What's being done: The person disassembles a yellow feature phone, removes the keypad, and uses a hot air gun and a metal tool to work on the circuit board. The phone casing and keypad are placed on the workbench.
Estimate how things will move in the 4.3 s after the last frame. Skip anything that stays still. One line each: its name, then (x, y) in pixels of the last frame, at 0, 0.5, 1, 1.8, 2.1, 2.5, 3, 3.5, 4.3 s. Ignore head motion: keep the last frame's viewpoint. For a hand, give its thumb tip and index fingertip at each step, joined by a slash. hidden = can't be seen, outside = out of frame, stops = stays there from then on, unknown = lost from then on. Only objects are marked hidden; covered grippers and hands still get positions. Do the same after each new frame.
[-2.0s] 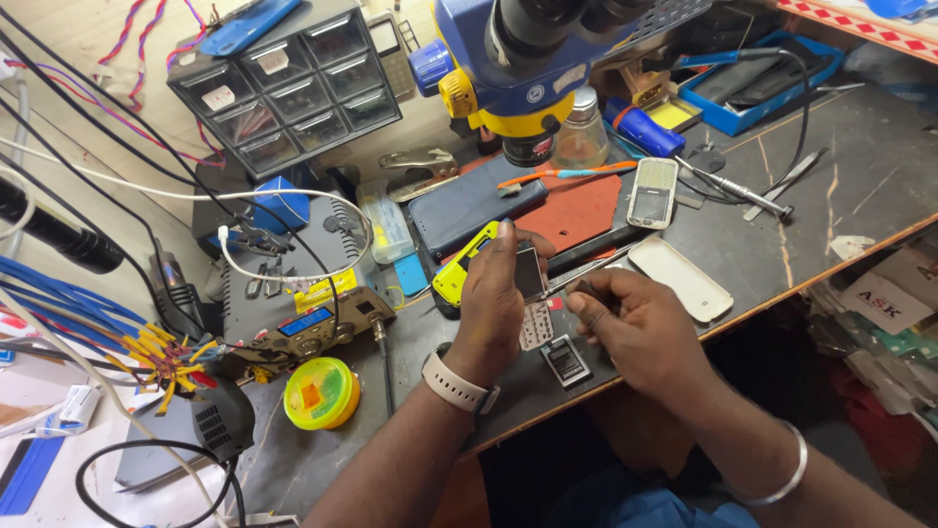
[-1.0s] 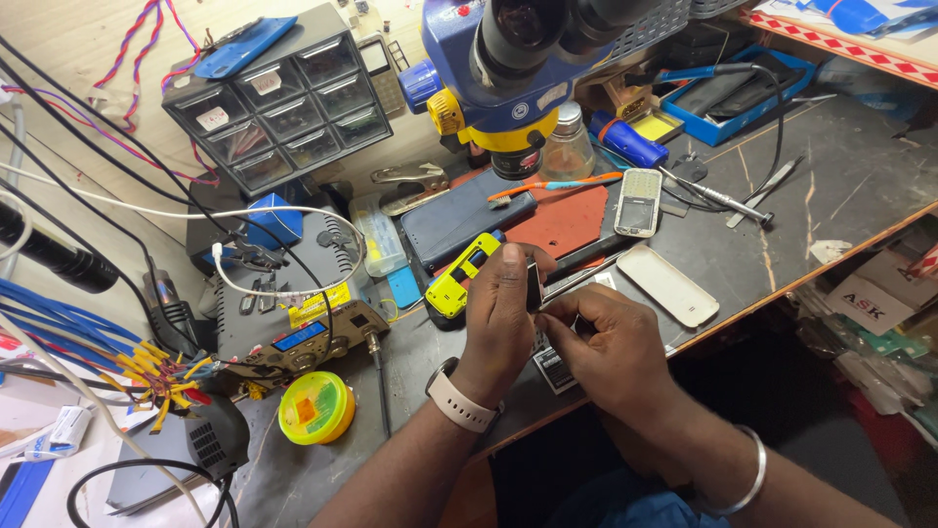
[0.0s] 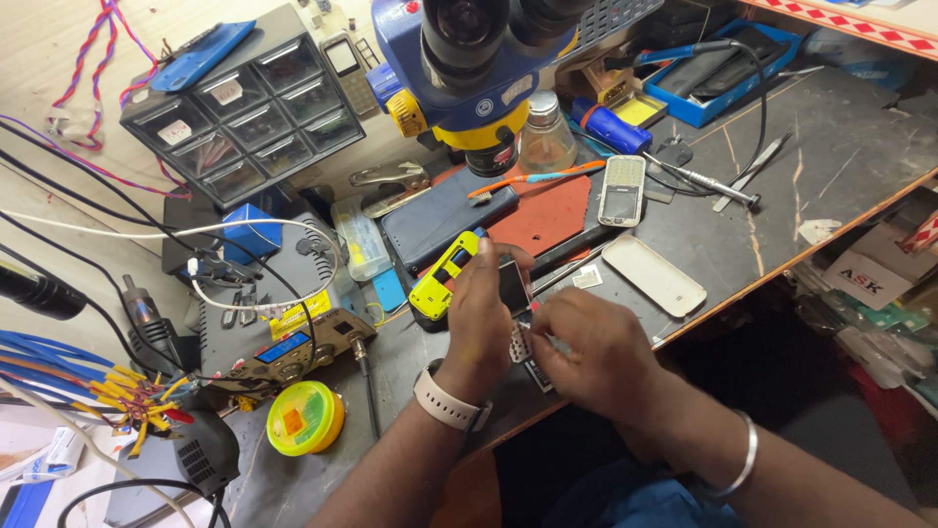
white keypad membrane: (519, 343) (517, 331) (520, 338) (525, 343) (526, 340) (524, 347) (530, 352) (530, 352) (536, 365)
left hand: (478, 246)/(523, 262) (469, 237)/(512, 253) (479, 245)/(524, 260) (474, 234)/(517, 255) (482, 234)/(530, 260) (475, 234)/(531, 265) (479, 236)/(537, 270) (468, 234)/(533, 272) (490, 235)/(547, 285)
right hand: (533, 339)/(542, 328) (535, 329)/(546, 299) (526, 332)/(528, 312) (541, 346)/(548, 335) (542, 339)/(543, 316) (525, 340)/(519, 320) (534, 337)/(527, 327) (534, 346)/(517, 332) (548, 353)/(541, 348)

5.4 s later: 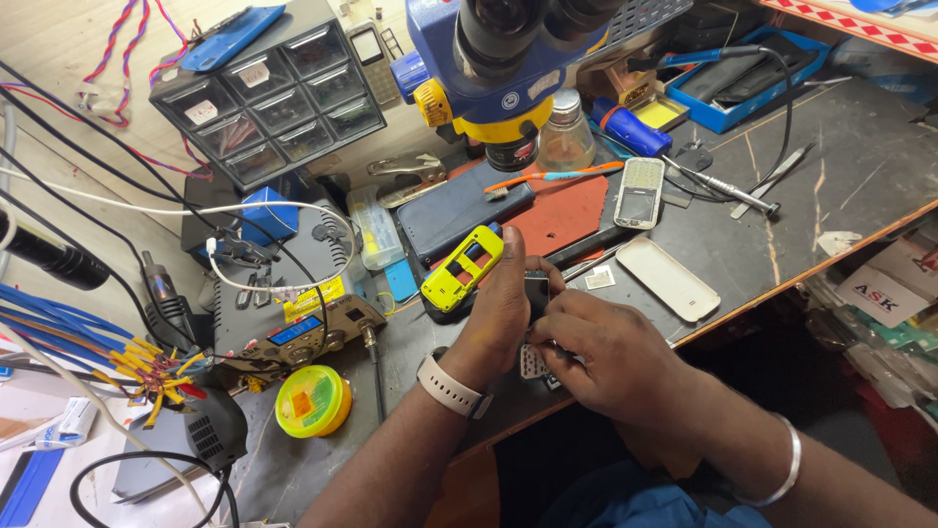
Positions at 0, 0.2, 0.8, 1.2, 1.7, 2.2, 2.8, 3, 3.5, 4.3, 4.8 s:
green phone circuit board with screen: (536, 311) (537, 308) (536, 317) (528, 317) (513, 308) (520, 313) (507, 295) (486, 289) (499, 291) (525, 318) (542, 341)
white keypad membrane: (533, 361) (535, 362) (536, 359) (534, 355) (659, 301) (741, 264) (751, 260) stops
phone battery: (553, 381) (553, 381) (553, 381) (553, 381) (553, 381) (553, 381) (553, 381) (553, 381) (555, 294) stops
left hand: (502, 230)/(555, 284) (505, 231)/(558, 286) (500, 226)/(551, 279) (491, 224)/(543, 280) (474, 217)/(526, 264) (479, 222)/(531, 276) (452, 210)/(511, 250) (423, 208)/(483, 240) (444, 212)/(496, 245) (525, 286)/(517, 297) (524, 312)/(514, 311)
right hand: (547, 354)/(540, 343) (547, 358)/(545, 345) (543, 346)/(545, 338) (551, 355)/(552, 343) (600, 355)/(597, 346) (735, 263)/(766, 250) (678, 306)/(705, 277) (568, 398)/(552, 328) (558, 317)/(574, 276) (592, 321)/(590, 277) (583, 285)/(572, 253)

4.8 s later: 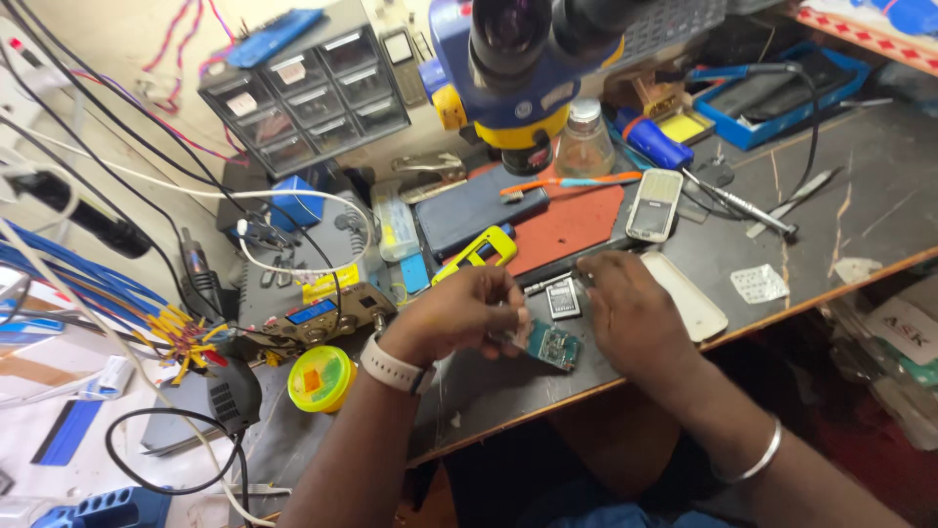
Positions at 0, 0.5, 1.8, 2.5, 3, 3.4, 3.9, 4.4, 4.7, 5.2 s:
green phone circuit board with screen: (542, 343) (528, 363) (516, 363) stops
dark gray hot air gun: (232, 396) (232, 396) (236, 369) (189, 504) outside (414, 237) (448, 207) (434, 231) (424, 225) (402, 223)
left hand: (530, 314)/(521, 312) (514, 373)/(480, 350) (218, 354)/(227, 335) outside outside (516, 290)/(469, 173) (560, 275)/(541, 195) (512, 247)/(502, 191) (509, 234)/(495, 181) (490, 230)/(482, 176)
right hand: (592, 292)/(583, 260) (588, 294)/(596, 275) (391, 290)/(382, 258) (450, 289)/(455, 264) (605, 266)/(616, 256) (601, 291)/(609, 285) (599, 304)/(609, 293) (600, 297)/(608, 291) (605, 286)/(593, 275) (595, 292)/(575, 279)

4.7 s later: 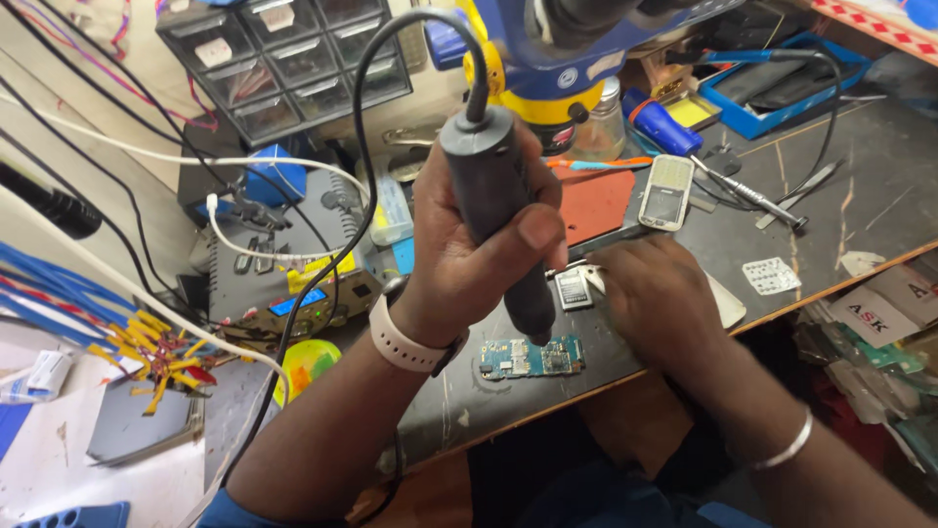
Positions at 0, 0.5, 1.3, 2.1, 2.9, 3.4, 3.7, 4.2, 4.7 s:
dark gray hot air gun: (495, 213) (479, 206) (491, 210) (521, 220) (510, 220) (517, 217) (519, 219) stops
long thin metal tweezers: (575, 264) (575, 264) hidden (688, 367) (626, 437) stops
left hand: (548, 222)/(523, 161) (531, 218)/(512, 155) (539, 223)/(520, 155) (582, 232)/(547, 179) (567, 233)/(538, 179) (579, 238)/(546, 191) (581, 241)/(545, 194) stops
right hand: (607, 275)/(595, 263) (593, 281)/(572, 267) (584, 269)/(577, 272) (680, 369)/(679, 355) (588, 411)/(604, 414) (588, 415)/(603, 416) (585, 417)/(600, 417) stops

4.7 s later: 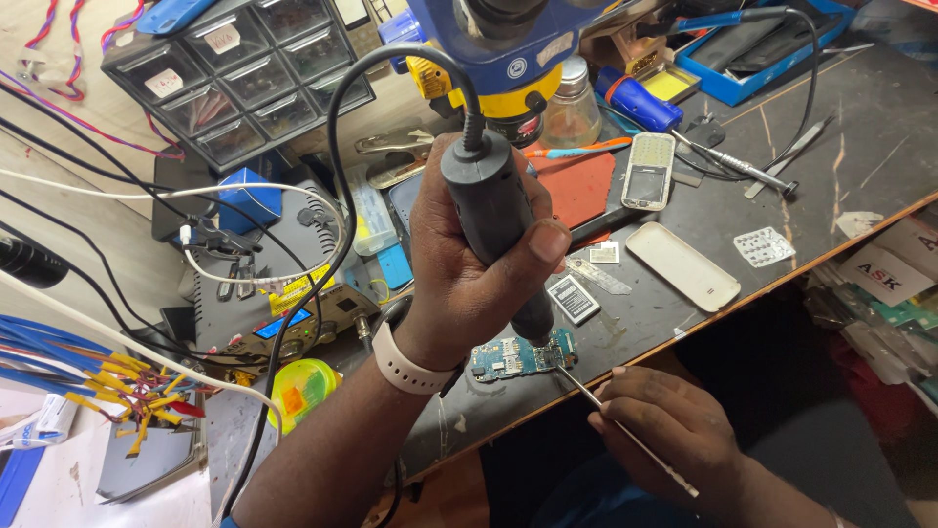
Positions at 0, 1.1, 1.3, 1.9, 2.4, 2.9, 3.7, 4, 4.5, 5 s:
dark gray hot air gun: (494, 223) (487, 218) (487, 217) (485, 217) (484, 217) (488, 218) (485, 215) (477, 213) (483, 220) (484, 221)
left hand: (559, 235)/(517, 188) (552, 230)/(509, 175) (550, 228)/(508, 177) (553, 224)/(507, 184) (553, 224)/(506, 183) (558, 225)/(509, 181) (552, 225)/(506, 181) (544, 220)/(499, 178) (546, 225)/(501, 180) (553, 225)/(507, 181)

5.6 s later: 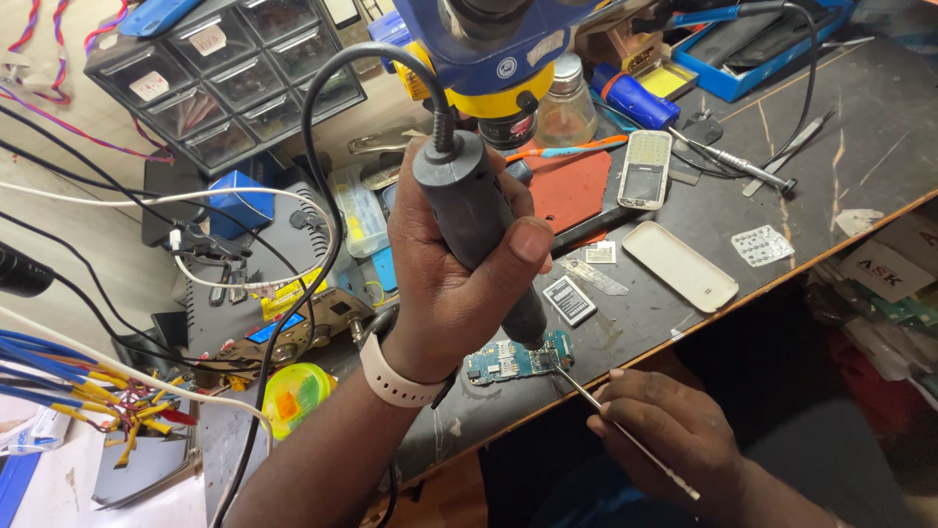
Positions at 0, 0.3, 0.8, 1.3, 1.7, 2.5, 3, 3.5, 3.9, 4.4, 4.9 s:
dark gray hot air gun: (473, 220) (474, 220) (479, 222) (479, 223) (478, 223) (484, 226) (485, 227) (488, 227) (487, 229) (479, 220) (504, 201)
long thin metal tweezers: (627, 431) (627, 431) (628, 431) (627, 431) (627, 431) (628, 431) (627, 431) (628, 429) (628, 432) (637, 422) (671, 352)
left hand: (542, 234)/(494, 185) (542, 234)/(493, 181) (553, 235)/(501, 188) (554, 232)/(501, 184) (548, 234)/(499, 188) (558, 239)/(504, 187) (556, 237)/(503, 187) (562, 241)/(509, 190) (560, 243)/(512, 193) (556, 237)/(504, 180) (580, 247)/(518, 160)
right hand: (590, 418)/(604, 411) (591, 419)/(606, 411) (592, 418)/(607, 410) (589, 419)/(606, 409) (591, 419)/(606, 411) (591, 418)/(606, 411) (590, 418)/(605, 410) (593, 417)/(608, 409) (591, 419)/(604, 409) (604, 412)/(616, 398) (634, 360)/(634, 351)

